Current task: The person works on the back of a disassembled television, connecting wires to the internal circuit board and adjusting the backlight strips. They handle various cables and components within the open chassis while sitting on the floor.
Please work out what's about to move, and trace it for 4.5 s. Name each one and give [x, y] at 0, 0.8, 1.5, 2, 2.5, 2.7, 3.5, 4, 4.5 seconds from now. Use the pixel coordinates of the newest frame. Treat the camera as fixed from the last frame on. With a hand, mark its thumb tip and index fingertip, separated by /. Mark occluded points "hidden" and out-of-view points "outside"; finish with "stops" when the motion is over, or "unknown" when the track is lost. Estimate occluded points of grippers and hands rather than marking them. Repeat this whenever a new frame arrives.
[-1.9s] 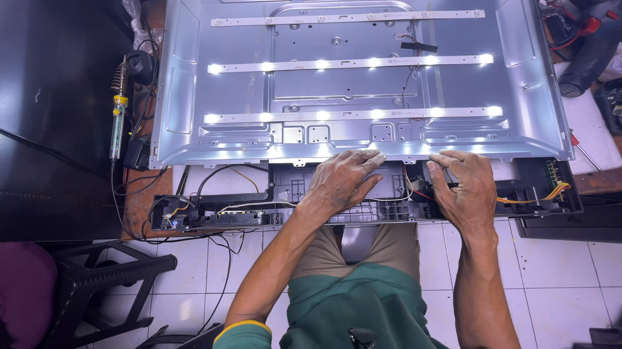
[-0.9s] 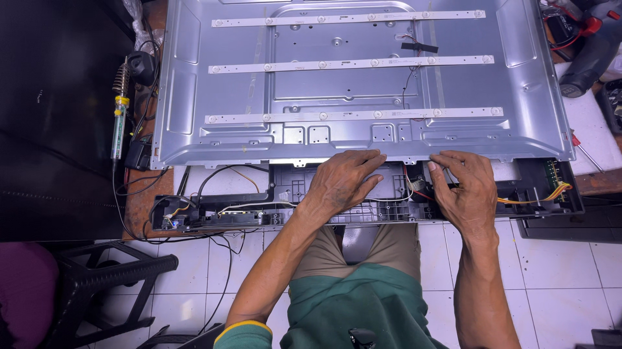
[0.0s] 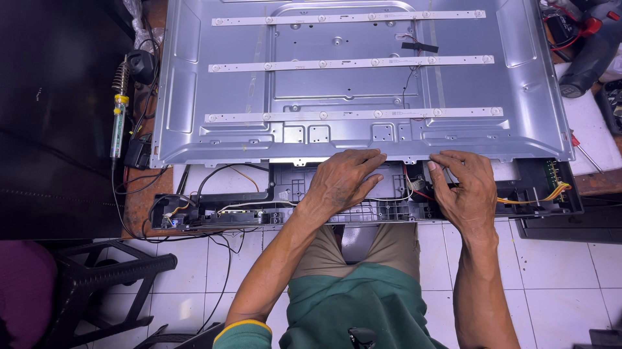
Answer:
right hand: [430, 161]/[431, 157] [430, 162]/[432, 157] [431, 162]/[432, 157] [432, 156]/[435, 148] [417, 36]/[419, 40] [407, 30]/[414, 35] [424, 27]/[424, 26] [419, 20]/[415, 14] [413, 15]/[413, 15]

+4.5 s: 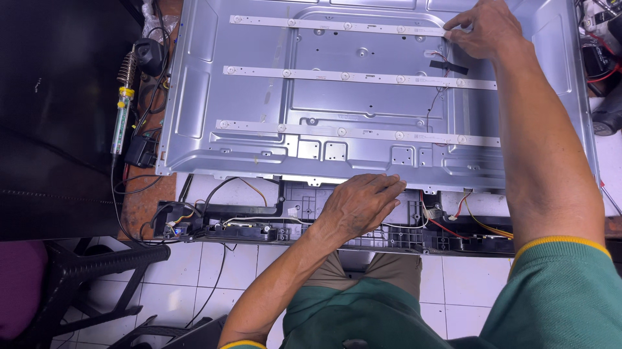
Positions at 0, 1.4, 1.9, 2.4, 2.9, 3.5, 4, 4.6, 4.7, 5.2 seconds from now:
right hand: [447, 31]/[446, 31] [447, 47]/[460, 41] [452, 67]/[455, 70] [459, 61]/[457, 71] [452, 66]/[447, 64] [450, 66]/[450, 71] [459, 60]/[462, 71] [467, 58]/[464, 72] [472, 59]/[459, 67] [453, 67]/[457, 75]

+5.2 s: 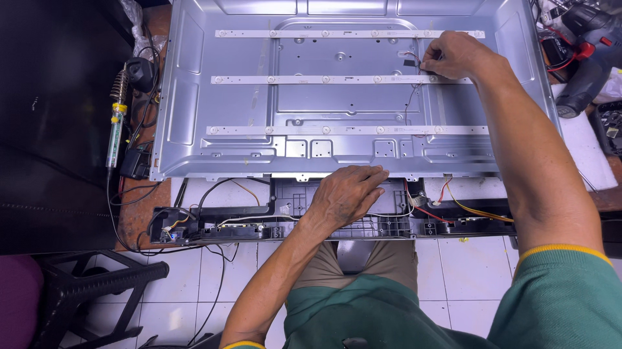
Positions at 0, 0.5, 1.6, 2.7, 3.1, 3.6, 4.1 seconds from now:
left hand: [380, 189]/[386, 174] [380, 188]/[387, 175] [382, 186]/[387, 174] [382, 187]/[387, 173] [383, 188]/[388, 173] [395, 155]/[396, 130] [409, 58]/[405, 54]
right hand: [425, 65]/[429, 72] [445, 57]/[457, 69] [420, 54]/[418, 52] [420, 60]/[417, 59] [420, 56]/[416, 60] [420, 55]/[419, 61] [418, 59]/[417, 67]

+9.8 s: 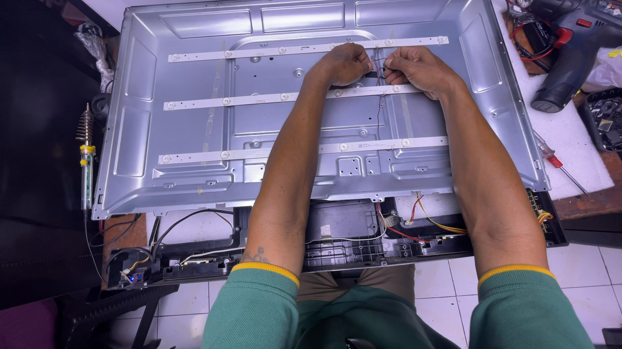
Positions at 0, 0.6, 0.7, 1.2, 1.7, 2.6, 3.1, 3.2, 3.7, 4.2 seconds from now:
left hand: [370, 66]/[364, 71] [374, 59]/[362, 69] [374, 61]/[363, 70] [380, 63]/[371, 65] [383, 64]/[365, 58] [378, 61]/[361, 68] [376, 63]/[364, 71] [376, 62]/[366, 72] [379, 69]/[361, 72] [377, 70]/[364, 75]

